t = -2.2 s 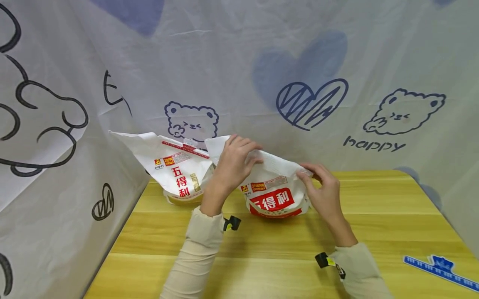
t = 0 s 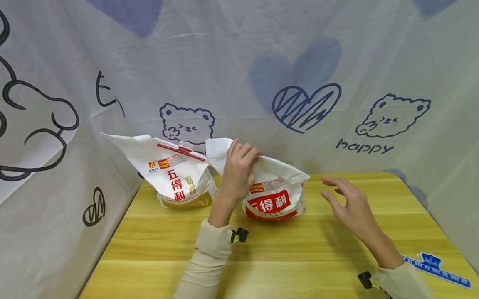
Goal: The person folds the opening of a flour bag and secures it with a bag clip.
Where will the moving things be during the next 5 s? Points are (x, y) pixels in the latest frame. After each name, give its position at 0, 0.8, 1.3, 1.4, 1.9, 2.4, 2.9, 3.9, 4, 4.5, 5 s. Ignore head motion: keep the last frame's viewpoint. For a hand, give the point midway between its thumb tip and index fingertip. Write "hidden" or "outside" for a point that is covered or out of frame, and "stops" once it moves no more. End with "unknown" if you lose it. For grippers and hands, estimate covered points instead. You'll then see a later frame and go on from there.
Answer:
blue bag clip: (430, 269) (430, 269) (430, 269) (430, 269) (430, 269) (430, 269) (430, 269) (430, 269) (430, 269) (441, 277) (439, 275)
right hand: (317, 186) (338, 201) (353, 211) (355, 213) (365, 219) (377, 224) (384, 231) (405, 249) (407, 251) (409, 253) (412, 254)

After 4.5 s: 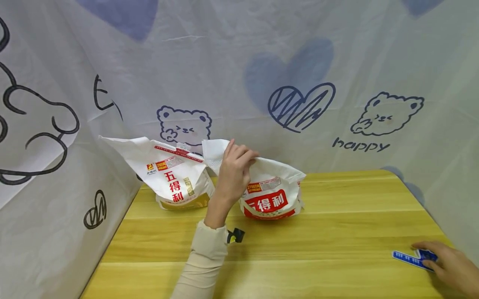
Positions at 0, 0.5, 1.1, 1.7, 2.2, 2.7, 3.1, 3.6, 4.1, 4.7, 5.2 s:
blue bag clip: (426, 263) (425, 262) (423, 262) (419, 260) (412, 254) (412, 252) (405, 246) (400, 234) (400, 233) (394, 220) (387, 214)
right hand: (406, 250) (410, 250) (413, 251) (409, 245) (405, 243) (402, 239) (397, 234) (395, 228) (392, 221) (381, 210) (373, 200)

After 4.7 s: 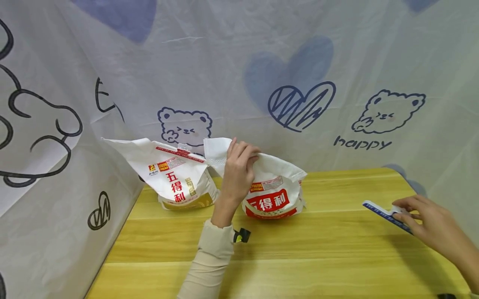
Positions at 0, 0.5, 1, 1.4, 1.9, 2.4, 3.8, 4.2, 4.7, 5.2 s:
blue bag clip: (391, 218) (381, 209) (374, 200) (366, 193) (361, 187) (351, 179) (330, 162) (325, 158) (315, 157) (308, 154)
right hand: (384, 208) (375, 199) (370, 192) (362, 185) (358, 179) (349, 173) (329, 156) (326, 154) (314, 152) (308, 150)

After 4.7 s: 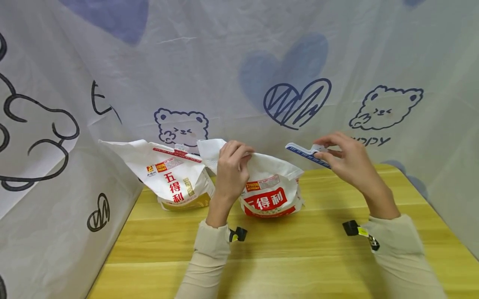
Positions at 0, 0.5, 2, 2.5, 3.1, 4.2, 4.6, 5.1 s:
blue bag clip: (311, 155) (304, 153) (288, 157) (282, 157) (278, 161) (273, 163) stops
right hand: (310, 151) (303, 149) (290, 150) (284, 151) (280, 155) (275, 159) stops

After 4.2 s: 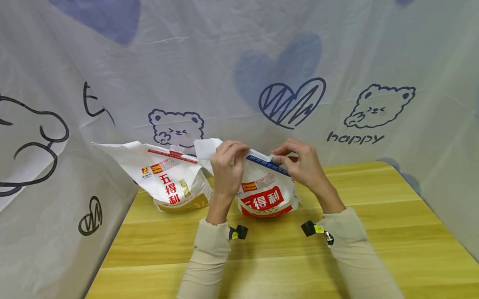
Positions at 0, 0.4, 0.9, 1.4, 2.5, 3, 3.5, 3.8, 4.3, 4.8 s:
white flour bag with red label: (260, 181) (261, 180) (260, 181) (260, 180) (257, 180) (257, 180) (257, 180) (257, 181) (257, 179) (252, 174)
left hand: (246, 148) (248, 148) (248, 150) (246, 151) (243, 176) (252, 193) (257, 201) (256, 203) (254, 200) (251, 196)
right hand: (271, 158) (272, 158) (271, 157) (270, 157) (286, 180) (281, 194) (279, 200) (277, 200) (276, 196) (271, 190)

